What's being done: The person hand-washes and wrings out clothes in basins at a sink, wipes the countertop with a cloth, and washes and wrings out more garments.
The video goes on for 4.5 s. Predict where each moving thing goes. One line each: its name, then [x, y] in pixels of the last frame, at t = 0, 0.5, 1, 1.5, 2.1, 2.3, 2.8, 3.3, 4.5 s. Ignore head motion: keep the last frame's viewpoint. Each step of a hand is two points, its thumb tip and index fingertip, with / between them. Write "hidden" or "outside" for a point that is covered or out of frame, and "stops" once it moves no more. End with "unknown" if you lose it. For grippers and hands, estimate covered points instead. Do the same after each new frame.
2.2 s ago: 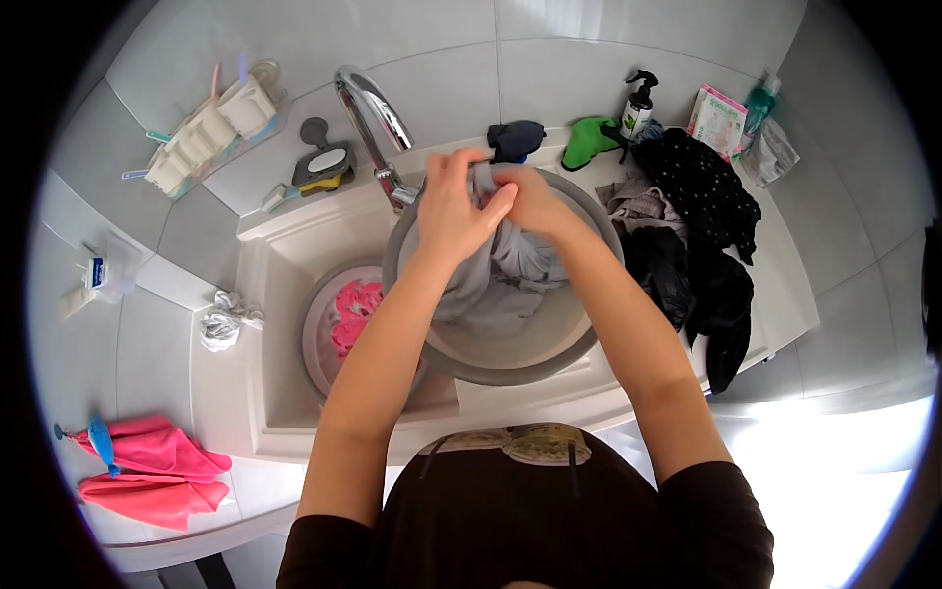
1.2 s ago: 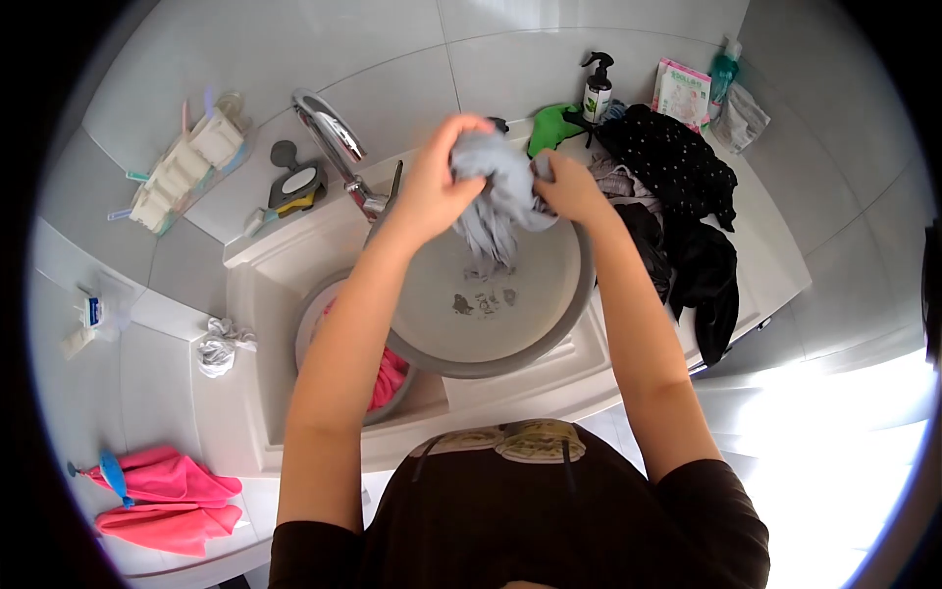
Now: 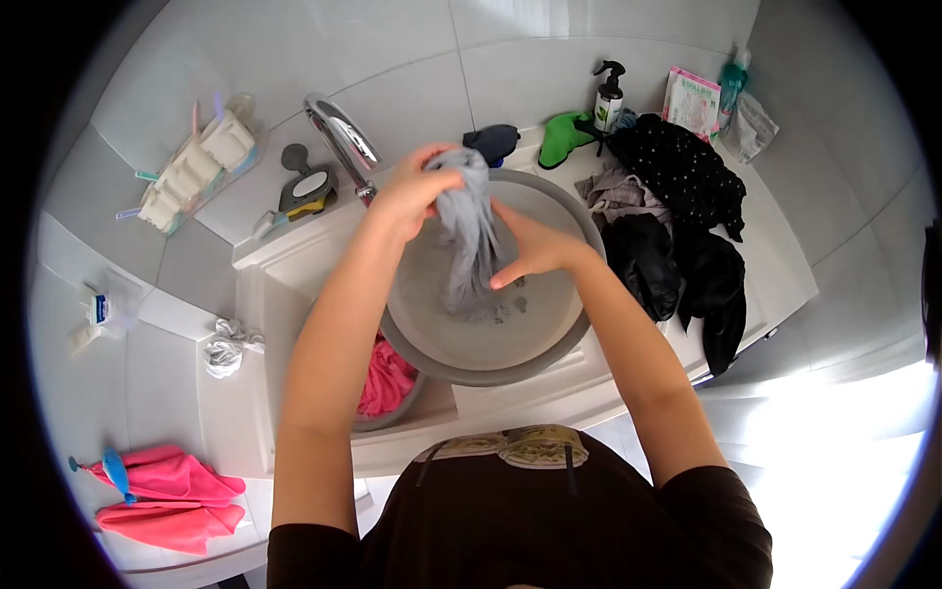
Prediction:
gray garment: [467, 221] [446, 218] [435, 225] [461, 235] [459, 254] [469, 250] [484, 227] [468, 220] [456, 298]
left hand: [462, 179]/[461, 155] [384, 199]/[397, 200] [382, 226]/[430, 202] [422, 205]/[426, 198] [443, 229]/[466, 230] [456, 232]/[472, 229] [506, 245]/[470, 188] [422, 207]/[439, 206] [441, 273]/[457, 271]
right hand: [495, 282]/[489, 204] [482, 243]/[475, 198] [441, 241]/[437, 185] [492, 195]/[457, 222] [448, 255]/[444, 229] [471, 235]/[467, 215] [499, 183]/[485, 191] [480, 187]/[488, 179] [425, 289]/[428, 269]

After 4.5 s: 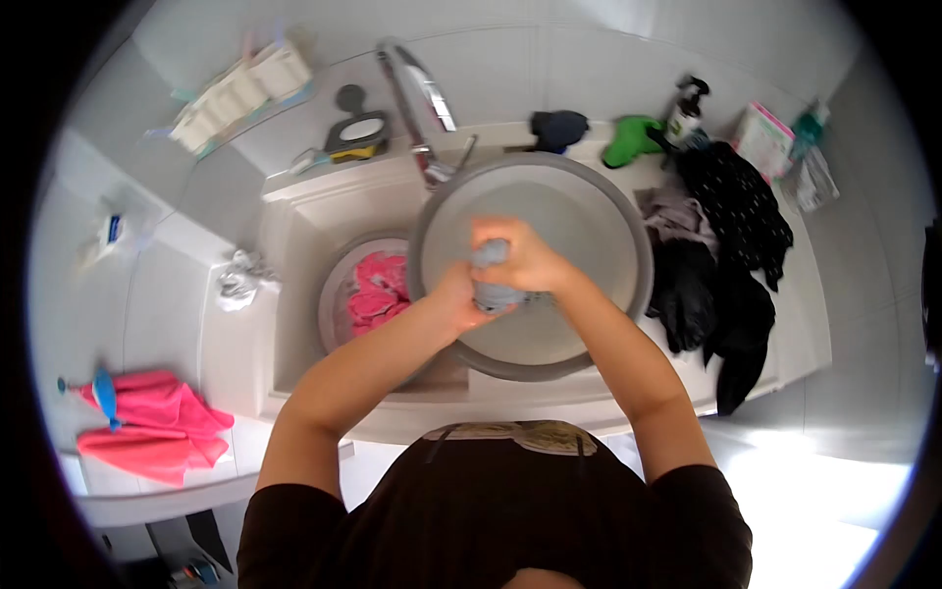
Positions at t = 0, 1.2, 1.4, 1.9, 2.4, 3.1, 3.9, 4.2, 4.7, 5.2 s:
gray garment: [495, 280] [244, 327] [232, 324] stops
pink garment: [378, 292] [359, 317] [371, 314] [386, 307] [377, 310] [360, 302] [372, 314] [371, 304] [373, 306] [389, 336]
left hand: [490, 255]/[506, 256] [213, 296]/[193, 284] [311, 313]/[306, 287] [379, 350]/[383, 306] [378, 318]/[374, 286] [353, 289]/[347, 262] [382, 275]/[391, 280] [369, 257]/[389, 265] [373, 282]/[372, 269] [386, 311]/[399, 297]
right hand: [476, 273]/[484, 253] [377, 296]/[387, 290] [387, 317]/[399, 283] [393, 332]/[406, 297] [394, 306]/[408, 292] [401, 277]/[398, 263] [387, 275]/[398, 266] [368, 272]/[385, 264] [400, 268]/[415, 258] [410, 317]/[412, 310]

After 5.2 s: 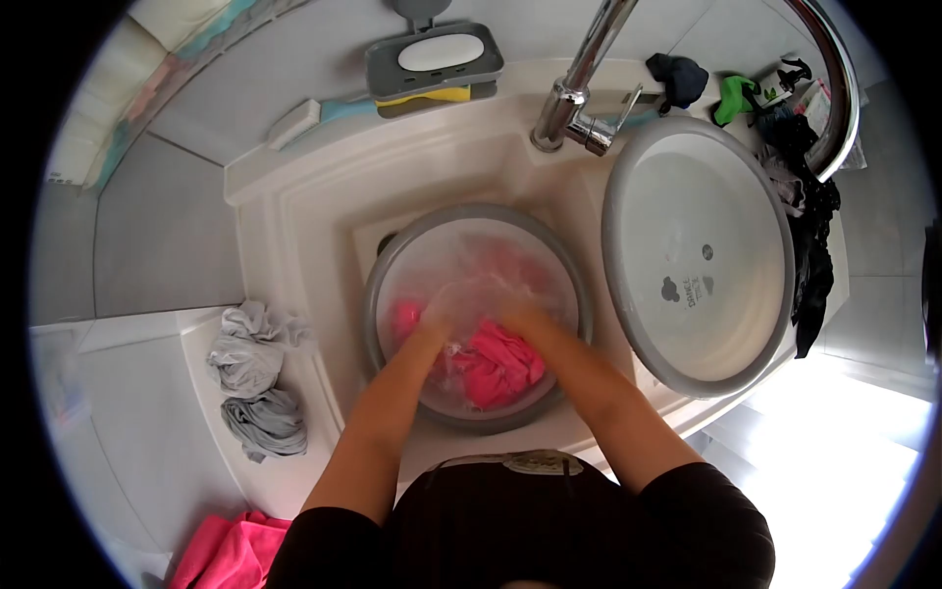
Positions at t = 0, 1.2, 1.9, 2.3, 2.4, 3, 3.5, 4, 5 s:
pink garment: [489, 350] [480, 340] [486, 331] [483, 334] [482, 326] [498, 332] [483, 336] [490, 333] [484, 322]
left hand: [463, 315]/[474, 292] [460, 314]/[447, 279] [427, 265]/[456, 263] [472, 263]/[458, 248] [473, 270]/[451, 244] [472, 332]/[455, 300] [451, 325]/[457, 284] [471, 313]/[460, 278] [440, 298]/[447, 263]
right hand: [495, 314]/[490, 301] [492, 302]/[474, 275] [434, 312]/[455, 285] [488, 268]/[497, 262] [499, 272]/[512, 255] [468, 311]/[457, 286] [480, 299]/[484, 278] [508, 396]/[506, 360] [522, 299]/[529, 260]

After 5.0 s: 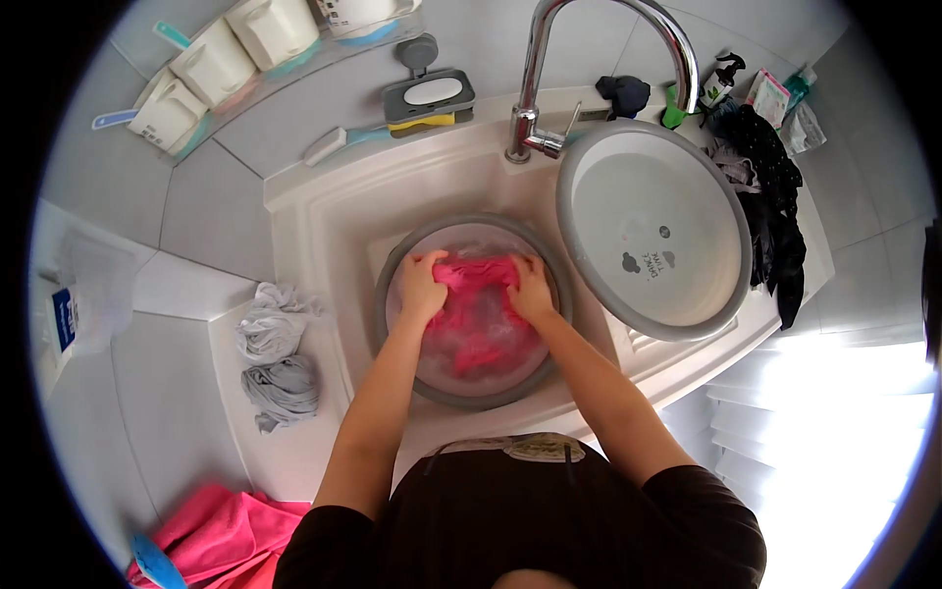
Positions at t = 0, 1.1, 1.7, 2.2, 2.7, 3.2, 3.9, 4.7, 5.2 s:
pink garment: [477, 306] [461, 300] [465, 309] [475, 316] [460, 322] [509, 280] [477, 316] [488, 330] [470, 309]
left hand: [439, 284]/[444, 255] [441, 270]/[445, 244] [437, 272]/[452, 271] [488, 335]/[466, 282] [452, 363]/[437, 305] [447, 317]/[449, 297] [433, 306]/[418, 278] [451, 315]/[455, 293] [449, 311]/[430, 275]
right hand: [509, 288]/[513, 254] [458, 282]/[462, 261] [440, 276]/[457, 272] [493, 326]/[484, 283] [455, 317]/[458, 293] [513, 250]/[516, 205] [494, 291]/[484, 265] [467, 293]/[471, 285] [483, 286]/[480, 255]

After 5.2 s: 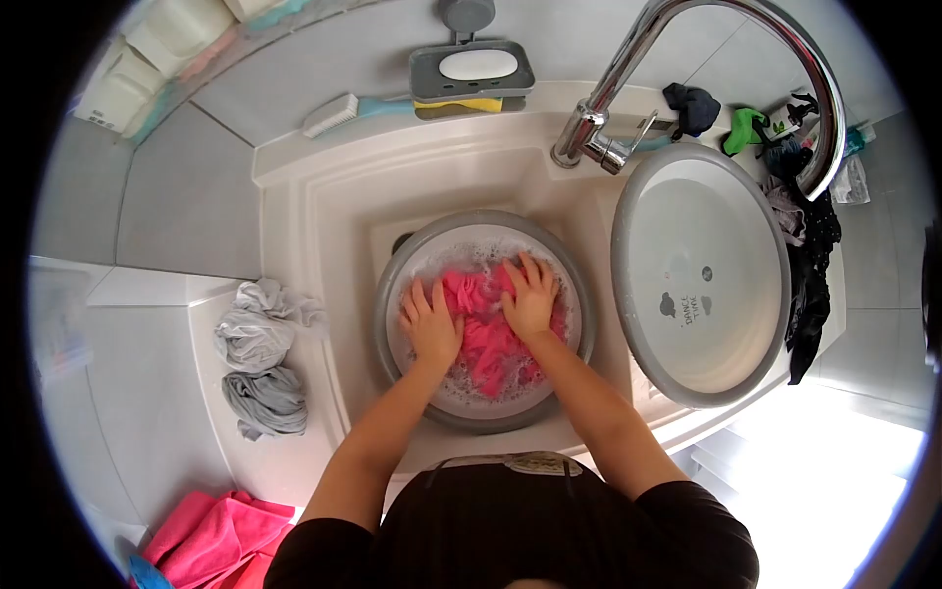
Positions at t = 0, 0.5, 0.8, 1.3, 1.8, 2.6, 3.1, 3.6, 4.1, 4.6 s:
pink garment: [483, 324] [491, 329] [494, 334] [487, 328] [485, 365] [470, 326] [476, 328] [492, 340] [477, 314] [495, 309]
left hand: [458, 322]/[442, 280] [462, 345]/[461, 333] [463, 330]/[458, 320] [455, 350]/[445, 346] [483, 358]/[504, 296] [451, 322]/[454, 273] [458, 315]/[458, 282] [465, 327]/[452, 302] [448, 306]/[437, 276] [471, 345]/[457, 305]
right hand: [500, 298]/[501, 262] [489, 335]/[476, 312] [478, 326]/[471, 304] [521, 341]/[542, 310] [501, 362]/[483, 329] [504, 302]/[509, 259] [483, 312]/[481, 273] [498, 301]/[506, 284] [479, 293]/[472, 263] [493, 334]/[483, 309]

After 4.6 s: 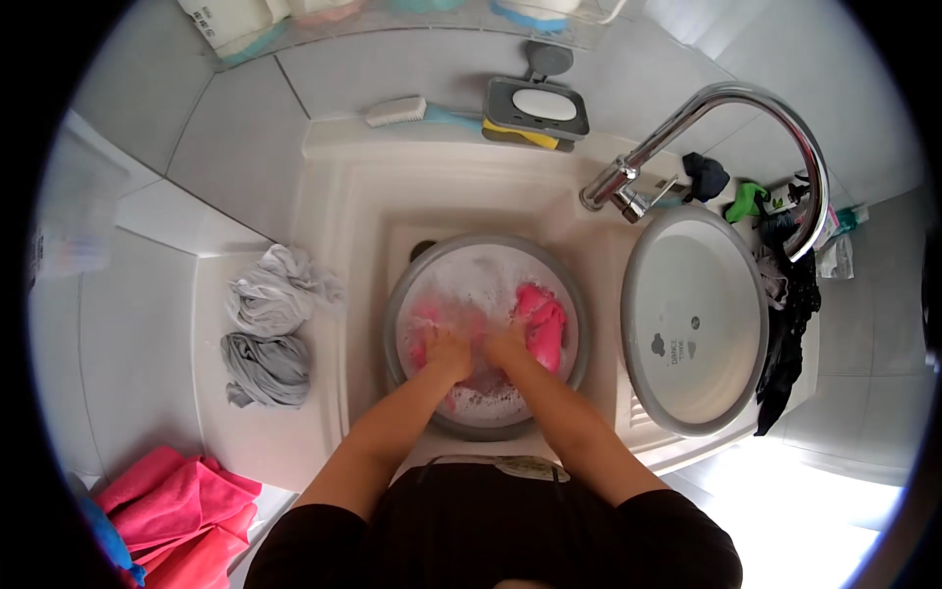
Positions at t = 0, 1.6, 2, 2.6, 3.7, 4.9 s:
pink garment: [497, 327] hidden [690, 317] [556, 384] [532, 436] [524, 330]

